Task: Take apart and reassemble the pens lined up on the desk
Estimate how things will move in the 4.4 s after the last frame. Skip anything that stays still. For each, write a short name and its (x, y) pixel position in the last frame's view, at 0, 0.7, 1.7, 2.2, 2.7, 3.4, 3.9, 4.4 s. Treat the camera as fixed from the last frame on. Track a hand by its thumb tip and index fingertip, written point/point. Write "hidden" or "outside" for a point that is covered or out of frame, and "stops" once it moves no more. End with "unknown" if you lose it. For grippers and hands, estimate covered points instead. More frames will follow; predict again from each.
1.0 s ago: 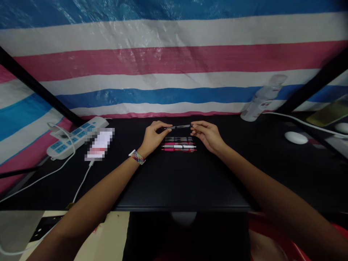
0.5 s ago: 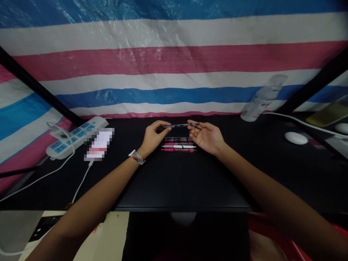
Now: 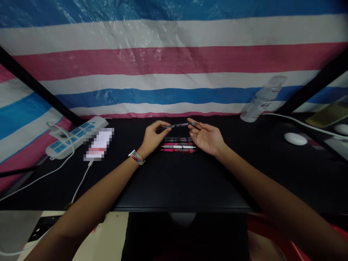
right hand: (197, 124)/(189, 120) (197, 124)/(189, 121) (199, 124)/(194, 119) stops

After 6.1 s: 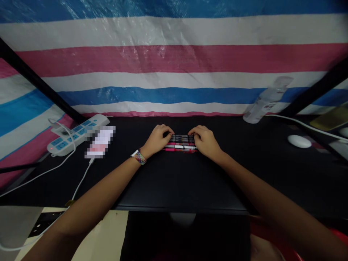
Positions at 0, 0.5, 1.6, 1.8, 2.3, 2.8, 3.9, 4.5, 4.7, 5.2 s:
pink-red and clear pen: (181, 150) (181, 150) (177, 155) (179, 156) (182, 140) (183, 133) (182, 128) (182, 125) stops
left hand: (170, 133)/(174, 135) (171, 134)/(174, 136) (165, 133)/(172, 131) (165, 132)/(171, 130) (168, 124)/(171, 134) (177, 131)/(177, 130) (170, 124)/(171, 132) (171, 125)/(172, 126) (172, 126)/(172, 128) (168, 122)/(167, 127)
right hand: (196, 135)/(188, 136) (192, 135)/(187, 137) (176, 154)/(174, 155) (175, 158)/(177, 157) (183, 140)/(182, 142) (186, 133)/(184, 133) (189, 129)/(189, 126) (191, 126)/(192, 124) (191, 127)/(192, 124) (195, 125)/(194, 123)

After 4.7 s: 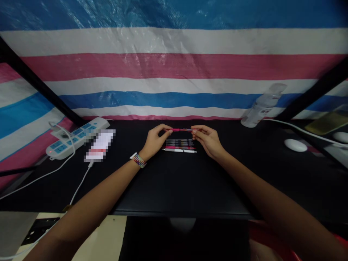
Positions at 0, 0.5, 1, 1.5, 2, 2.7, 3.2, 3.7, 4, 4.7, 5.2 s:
left hand: (173, 130)/(172, 132) (168, 126)/(167, 131) (167, 127)/(166, 125) (167, 128)/(166, 125) (167, 128)/(166, 125) (169, 129)/(168, 127) (170, 126)/(168, 137) (172, 130)/(171, 131) (171, 129)/(172, 127) (169, 126)/(171, 133) (171, 131)/(171, 130)
right hand: (192, 131)/(192, 128) (195, 129)/(194, 127) (200, 128)/(200, 126) (200, 128)/(199, 126) (199, 129)/(198, 126) (197, 129)/(197, 127) (191, 132)/(191, 128) stops

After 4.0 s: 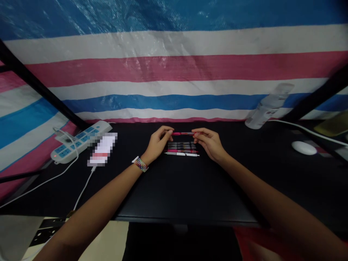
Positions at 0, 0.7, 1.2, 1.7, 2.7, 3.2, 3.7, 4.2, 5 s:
right hand: (194, 135)/(193, 131) (193, 135)/(192, 131) (193, 135)/(192, 132) (192, 135)/(192, 131) (199, 132)/(193, 129) (199, 129)/(187, 127) (201, 131)/(190, 128) stops

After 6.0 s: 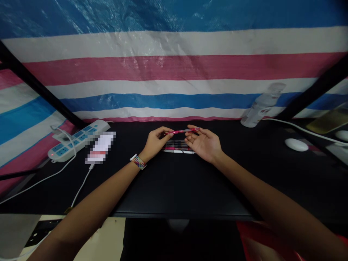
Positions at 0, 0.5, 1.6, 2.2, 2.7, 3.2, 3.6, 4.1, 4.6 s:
pink-red and clear pen: (183, 130) (180, 131) (180, 138) stops
white pen: (179, 152) (179, 152) (179, 152) (179, 152) (179, 152) (179, 152) (181, 155) (178, 159) (183, 147)
left hand: (174, 134)/(174, 132) (173, 134)/(172, 131) (168, 138)/(171, 138) (171, 134)/(173, 134) (175, 137)/(177, 141) (174, 137)/(176, 140) (173, 137)/(175, 140) (171, 136)/(174, 139) (179, 140)/(179, 143)
right hand: (198, 127)/(190, 125) (193, 128)/(190, 129) (191, 138)/(183, 139) (188, 137)/(182, 132) (187, 140)/(181, 139) (181, 149)/(178, 153) (179, 152)/(176, 155) (178, 157)/(177, 158) (183, 144)/(182, 145)

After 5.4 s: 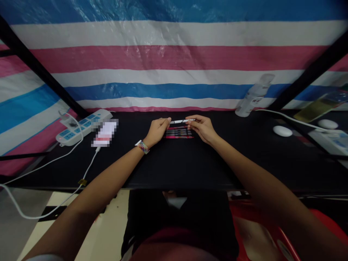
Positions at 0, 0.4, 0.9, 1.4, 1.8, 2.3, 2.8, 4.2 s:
white pen: (181, 121) (181, 120) (181, 122) (180, 121) (181, 123) (182, 131) (181, 133) (184, 131)
left hand: (171, 117)/(166, 130) (170, 116)/(171, 123) (170, 118)/(169, 127) (166, 116)/(166, 125) (164, 122)/(166, 118) (163, 129)/(163, 127) (160, 132)/(160, 128) (159, 131)/(159, 129)
right hand: (186, 121)/(186, 118) (188, 120)/(188, 117) (187, 121)/(187, 119) (188, 122)/(188, 119) (192, 123)/(191, 118) (195, 130)/(195, 125) (193, 130)/(195, 126) (196, 128)/(197, 125)

